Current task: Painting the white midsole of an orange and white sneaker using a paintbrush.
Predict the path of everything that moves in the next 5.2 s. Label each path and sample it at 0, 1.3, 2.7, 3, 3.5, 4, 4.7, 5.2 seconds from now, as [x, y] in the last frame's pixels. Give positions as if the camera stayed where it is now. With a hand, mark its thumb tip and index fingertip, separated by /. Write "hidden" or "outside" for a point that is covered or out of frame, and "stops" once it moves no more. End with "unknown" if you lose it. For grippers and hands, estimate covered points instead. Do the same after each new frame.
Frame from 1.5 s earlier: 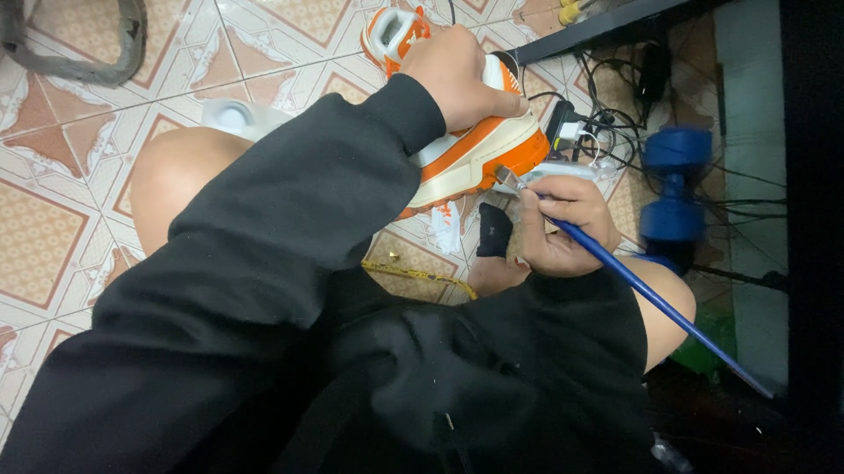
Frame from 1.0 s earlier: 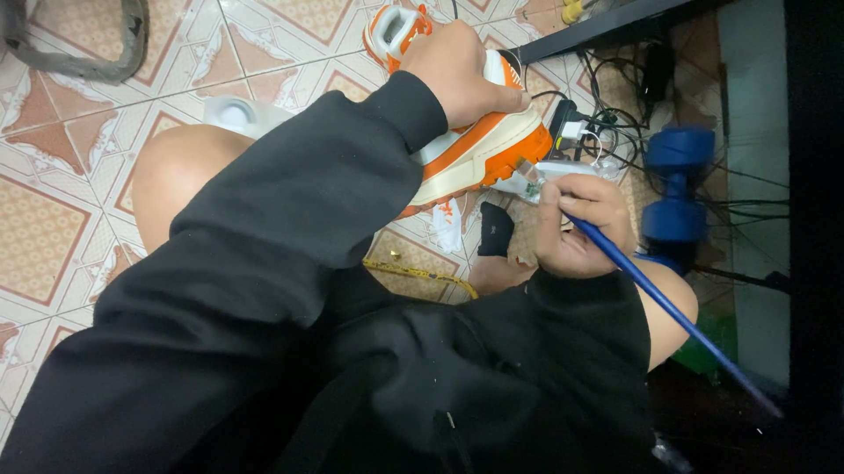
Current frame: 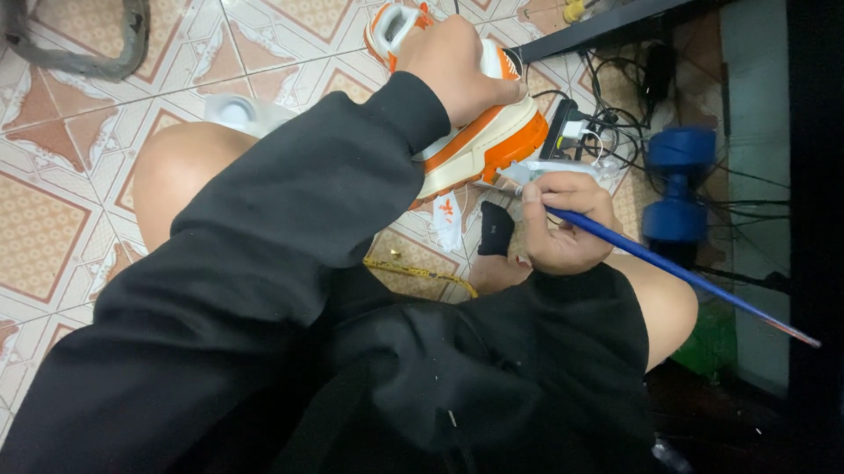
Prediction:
orange and white sneaker: [455, 142] [453, 142] [452, 144] [453, 146] [454, 146] [456, 127] [476, 127] [476, 125]
blue-handled paintbrush: [651, 258] [674, 254] [680, 246] [665, 250] [696, 241] [692, 245] [708, 239] [716, 233]
left hand: [517, 82]/[465, 69] [517, 91]/[465, 92] [514, 103]/[464, 107] [516, 106]/[464, 107] [511, 110]/[461, 106] [503, 117]/[457, 104] stops
right hand: [530, 185]/[554, 197] [572, 169]/[598, 182] [574, 164]/[598, 176] [552, 177]/[578, 188] [591, 163]/[613, 175] [567, 175]/[594, 188] [594, 181]/[625, 191] [602, 163]/[630, 175]

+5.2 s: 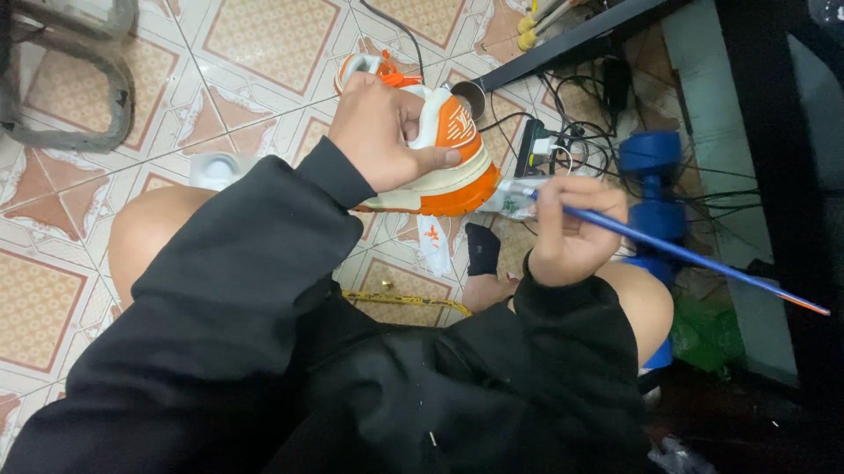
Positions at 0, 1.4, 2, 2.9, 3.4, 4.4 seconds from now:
orange and white sneaker: [430, 169] [320, 17] [407, 90] [394, 123] [433, 143] [402, 181]
blue-handled paintbrush: [657, 245] [810, 314] outside outside [789, 240] [616, 231]
left hand: [452, 154]/[414, 148] [336, 83]/[307, 33] [372, 117]/[382, 108] [403, 121]/[356, 138] [444, 45]/[403, 92] [444, 93]/[402, 125]
right hand: [546, 191]/[572, 200] [759, 236]/outside outside outside [705, 186]/[744, 188] [543, 204]/[572, 207]

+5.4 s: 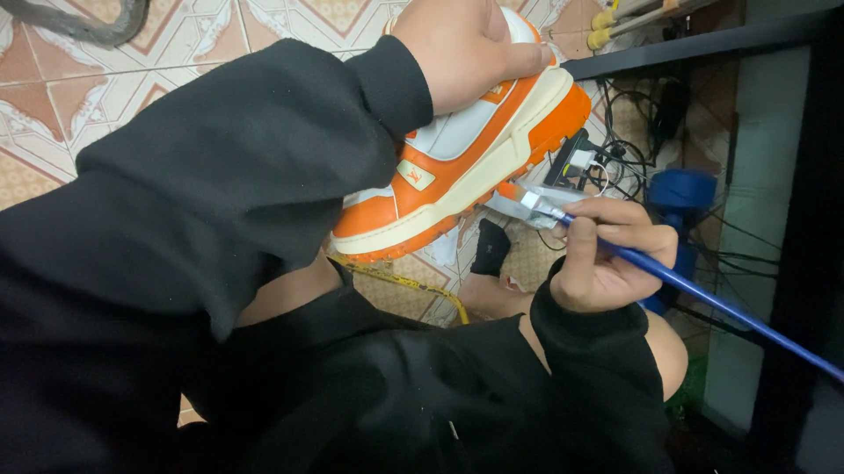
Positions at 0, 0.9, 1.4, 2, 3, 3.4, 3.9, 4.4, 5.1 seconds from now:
blue-handled paintbrush: [673, 280] [677, 288] [687, 262] [685, 277] [625, 320] [622, 316] [604, 319] [611, 316] [614, 318]
left hand: [544, 50]/[485, 81] [545, 54]/[477, 90] [550, 77]/[478, 106] [552, 77]/[489, 96] [547, 64]/[482, 81] [542, 63]/[494, 57] [540, 69]/[495, 64] [537, 72]/[491, 70] [534, 70]/[475, 90]
right hand: [582, 217]/[617, 228] [588, 224]/[626, 238] [613, 207]/[645, 221] [592, 201]/[631, 219] [550, 224]/[580, 244] [547, 220]/[572, 234] [532, 216]/[549, 233] [554, 200]/[564, 226] [543, 210]/[558, 233]

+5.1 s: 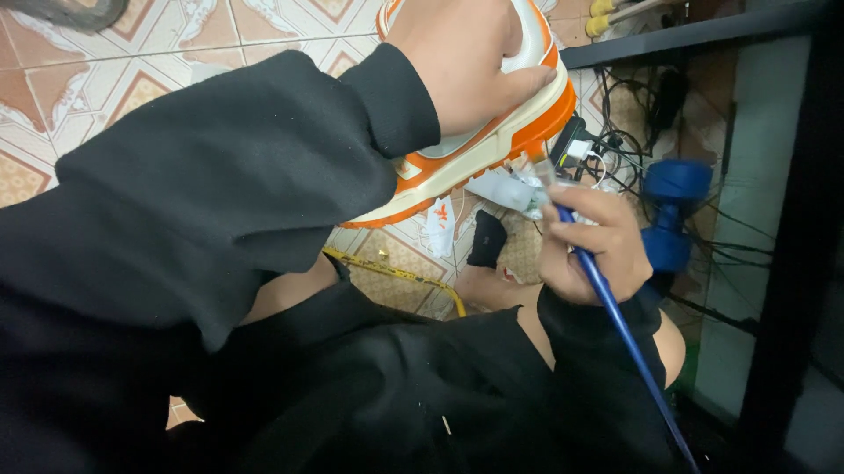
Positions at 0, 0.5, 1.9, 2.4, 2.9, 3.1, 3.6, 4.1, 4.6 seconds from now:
blue-handled paintbrush: [615, 313] [626, 306] [656, 311] [664, 300] [674, 302] [699, 270] [694, 222] [690, 219] [688, 270]
left hand: [538, 56]/[476, 76] [540, 64]/[468, 83] [527, 82]/[468, 87] [528, 87]/[468, 85] [526, 89]/[465, 88] [527, 79]/[464, 81] [532, 69]/[460, 88] [538, 72]/[473, 85] [539, 70]/[473, 85]
right hand: [544, 203]/[560, 226] [568, 185]/[580, 208] [556, 191]/[575, 212] [573, 179]/[592, 200] [556, 194]/[584, 215] [614, 172]/[647, 189] [594, 174]/[633, 189] [586, 165]/[625, 179] [563, 185]/[608, 193]

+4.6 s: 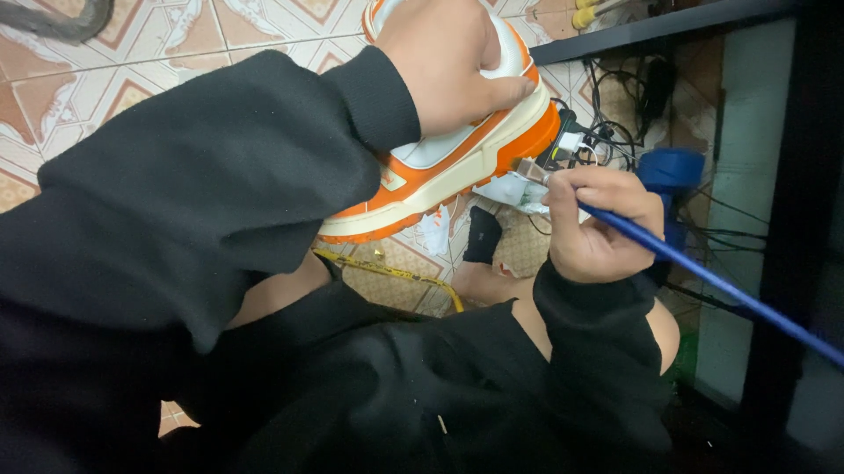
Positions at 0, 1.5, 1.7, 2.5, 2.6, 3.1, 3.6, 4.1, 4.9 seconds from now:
blue-handled paintbrush: [679, 261] [689, 249] [700, 236] [697, 263] [686, 259] [711, 252] [700, 241] [717, 221] [710, 261]
left hand: [525, 70]/[461, 87] [526, 69]/[456, 95] [528, 72]/[462, 96] [528, 72]/[456, 96] [528, 72]/[455, 97] [529, 78]/[455, 98] [519, 89]/[444, 96] [511, 92]/[448, 96] [508, 92]/[435, 101]
right hand: [554, 182]/[597, 188] [584, 177]/[624, 192] [600, 156]/[639, 176] [600, 176]/[642, 197] [578, 179]/[622, 201] [628, 163]/[663, 191] [603, 174]/[642, 194] [632, 151]/[666, 171] [615, 177]/[651, 198]

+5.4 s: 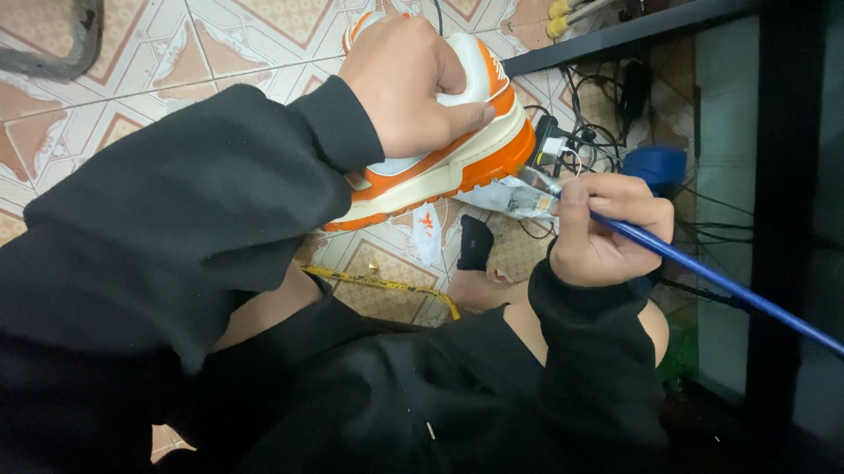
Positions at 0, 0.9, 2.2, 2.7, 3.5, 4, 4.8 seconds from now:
orange and white sneaker: [422, 158] [414, 53] [429, 68] [447, 72] [441, 128] [439, 167] [441, 177]
blue-handled paintbrush: [683, 261] [472, 234] [463, 217] [451, 221] [738, 247] [664, 255] [642, 263]
left hand: [482, 98]/[418, 113] [387, 14]/[382, 4] outside/[400, 14] outside/[410, 17] [458, 25]/[440, 63] [467, 54]/[421, 120] [465, 64]/[428, 130]
right hand: [573, 186]/[610, 202] [444, 226]/[450, 229] [439, 218]/[443, 216] [427, 229]/[434, 231] [684, 179]/[698, 201] [574, 175]/[613, 188] [563, 189]/[598, 205]

